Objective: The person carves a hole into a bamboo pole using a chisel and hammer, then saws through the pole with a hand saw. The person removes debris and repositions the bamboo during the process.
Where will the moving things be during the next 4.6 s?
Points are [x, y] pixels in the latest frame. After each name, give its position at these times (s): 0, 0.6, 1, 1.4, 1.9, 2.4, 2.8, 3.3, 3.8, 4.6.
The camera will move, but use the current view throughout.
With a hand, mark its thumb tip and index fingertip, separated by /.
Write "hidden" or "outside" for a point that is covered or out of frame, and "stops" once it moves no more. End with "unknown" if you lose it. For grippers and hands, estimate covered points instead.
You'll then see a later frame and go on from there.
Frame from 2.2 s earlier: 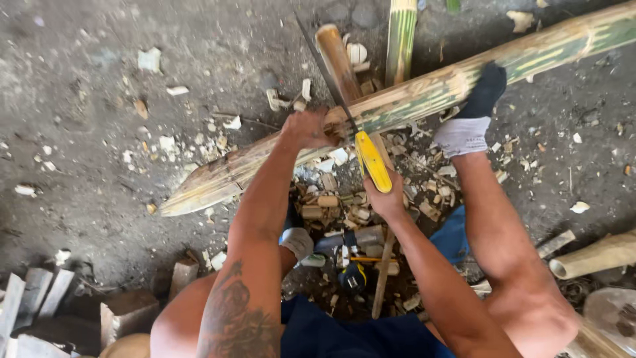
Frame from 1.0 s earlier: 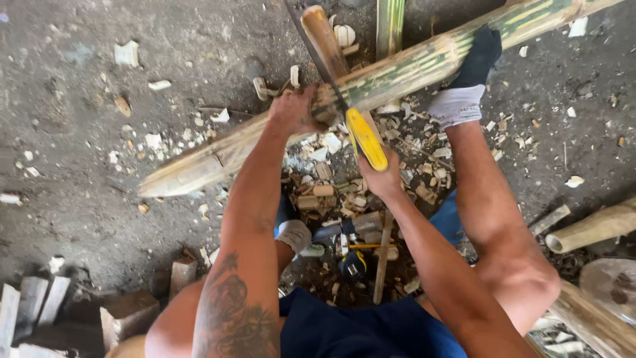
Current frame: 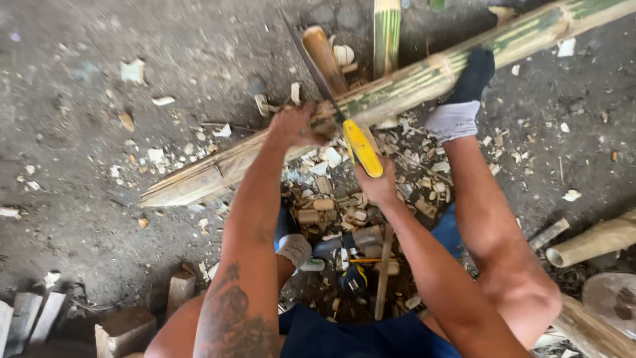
hand saw with yellow handle: [338, 111] [350, 132] [385, 191] [347, 134] [286, 131] stops
green striped bamboo pole with holes: [467, 62] [478, 58] [477, 47] [504, 27] [504, 27] [504, 27] [504, 27] [544, 154] [508, 157] [288, 183]
bamboo offcut with pointed end: [229, 165] [230, 163] [229, 160] [230, 156] [401, 127] [634, 230] [609, 255] outside outside hidden
left hand: [320, 148]/[314, 99] [327, 154]/[318, 98] [324, 146]/[313, 92] [299, 140]/[284, 83] [409, 142]/[411, 36] [534, 227]/[528, 189] [500, 245]/[496, 218] [417, 230]/[417, 185] [357, 207]/[380, 166] [209, 232]/[234, 178]
right hand: [359, 162]/[359, 164] [377, 195]/[379, 190] [407, 245]/[408, 243] [369, 198]/[369, 191] [325, 171]/[366, 130] [516, 211]/[533, 215] [565, 237]/[605, 266] [450, 201]/[454, 206] [470, 174]/[442, 167] [418, 223]/[387, 176]

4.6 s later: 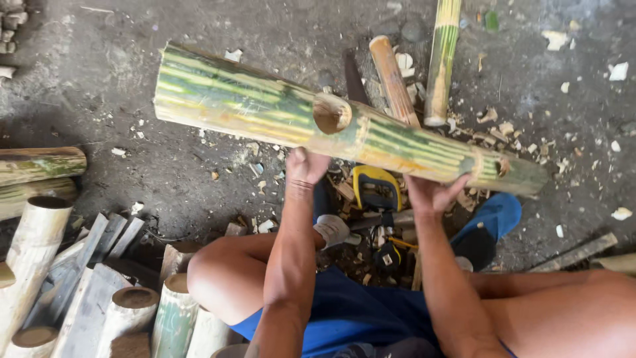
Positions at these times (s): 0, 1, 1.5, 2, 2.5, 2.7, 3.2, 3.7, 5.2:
green striped bamboo pole with holes: [360, 131] [423, 82] [339, 125] [255, 145] [175, 84] stops
pale dry bamboo pole: [124, 323] [124, 323] [124, 323] [124, 323] [124, 323] [124, 323] [124, 323] [124, 323] outside
left hand: [300, 147]/[322, 115] [315, 121]/[350, 111] [308, 117]/[306, 126] [249, 138]/[243, 141] [226, 132]/[214, 127] [207, 143]/[200, 139] [206, 203]/[196, 197] [169, 283]/[164, 279] [168, 326]/[201, 294]
right hand: [469, 177]/[446, 140] [427, 123]/[426, 79] [421, 149]/[418, 129] [394, 158]/[410, 157] [251, 163]/[249, 147] [227, 195]/[222, 195] [219, 243]/[210, 234] [187, 274]/[180, 272] [204, 171]/[215, 170]

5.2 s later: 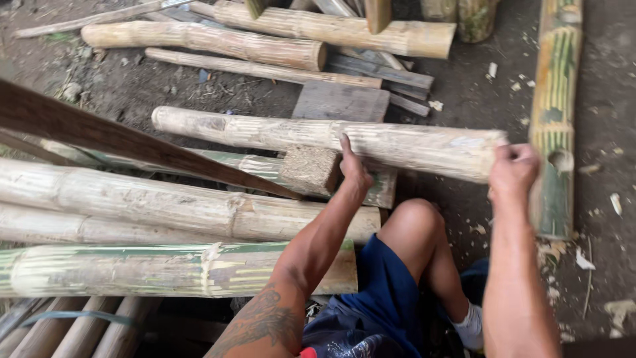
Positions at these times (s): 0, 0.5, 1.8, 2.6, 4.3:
hand saw with yellow handle: [540, 306] [540, 306] [540, 306] [543, 325] [506, 70]
pale dry bamboo pole: [333, 139] [468, 175] [509, 327] outside outside
left hand: [342, 137]/[354, 154] [449, 163]/[467, 167] [499, 293]/[491, 303] [487, 337]/[486, 316] [526, 47]/[522, 35]
right hand: [501, 149]/[501, 158] outside [504, 349]/[544, 321] outside outside

